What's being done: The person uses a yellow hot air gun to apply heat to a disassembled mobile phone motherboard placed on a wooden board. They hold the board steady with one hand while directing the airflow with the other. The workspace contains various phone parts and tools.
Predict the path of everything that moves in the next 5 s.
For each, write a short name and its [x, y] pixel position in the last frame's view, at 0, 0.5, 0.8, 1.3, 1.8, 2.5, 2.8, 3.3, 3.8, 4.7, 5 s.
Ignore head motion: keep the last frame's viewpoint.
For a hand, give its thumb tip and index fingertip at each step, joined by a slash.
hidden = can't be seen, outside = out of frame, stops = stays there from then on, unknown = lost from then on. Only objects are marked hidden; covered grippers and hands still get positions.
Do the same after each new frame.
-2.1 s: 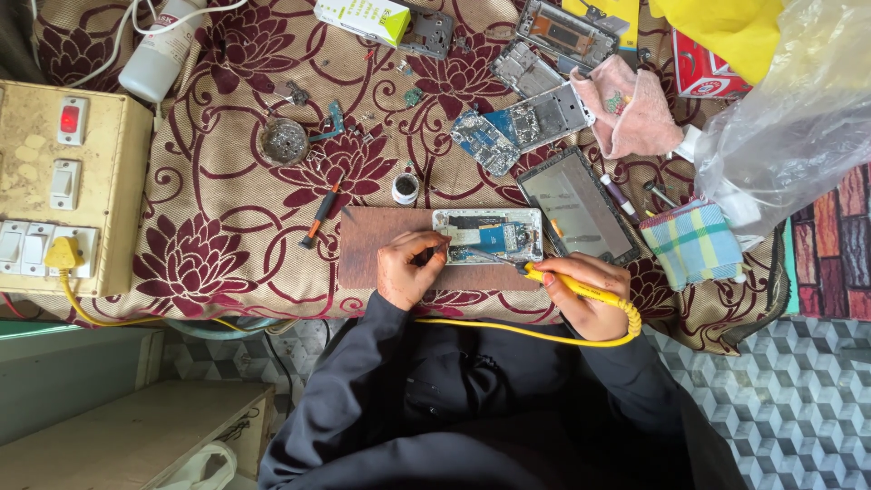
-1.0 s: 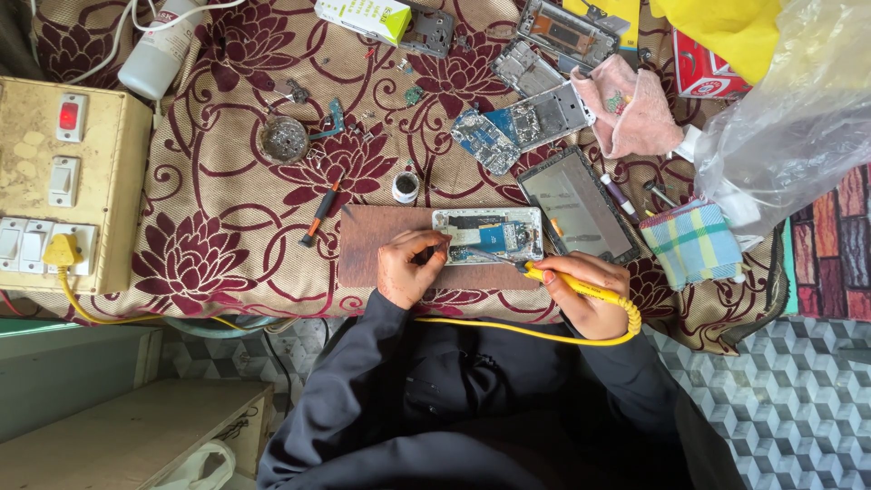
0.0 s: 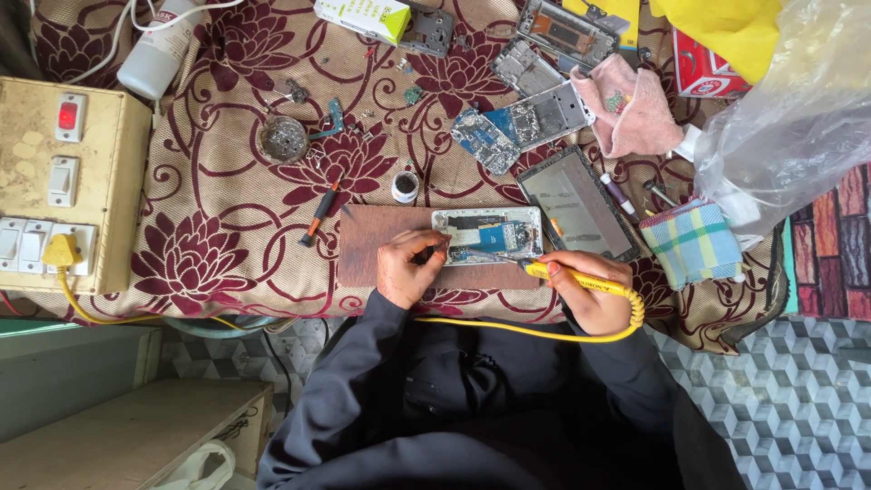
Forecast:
yellow soldering iron: [565, 276] [567, 273] [580, 263] [581, 263] [567, 291] [564, 298] [561, 298] [560, 298] [558, 298] stops
right hand: [551, 263]/[546, 254] [554, 259]/[549, 254] [574, 251]/[566, 244] [571, 268]/[570, 246] [547, 286]/[547, 264] [547, 296]/[550, 276] [545, 295]/[548, 275] [544, 296]/[547, 276] [542, 296]/[546, 276] [535, 295]/[541, 274] [535, 296]/[540, 275]

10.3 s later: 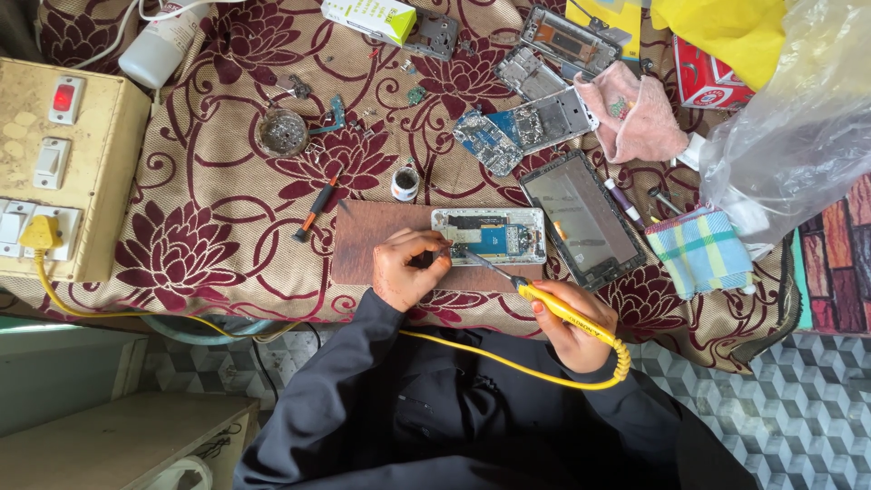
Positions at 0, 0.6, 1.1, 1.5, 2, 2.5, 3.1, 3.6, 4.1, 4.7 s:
yellow soldering iron: [551, 302] [546, 304] [549, 302] [551, 303] [548, 303] [547, 300] [556, 291] [553, 292] [546, 244] [561, 238]
right hand: [535, 302]/[542, 279] [529, 302]/[535, 282] [533, 301]/[539, 279] [534, 300]/[542, 279] [530, 300]/[538, 279] [529, 299]/[537, 276] [539, 287]/[542, 267] [535, 290]/[539, 270] [526, 243]/[526, 235] [547, 235]/[543, 234]

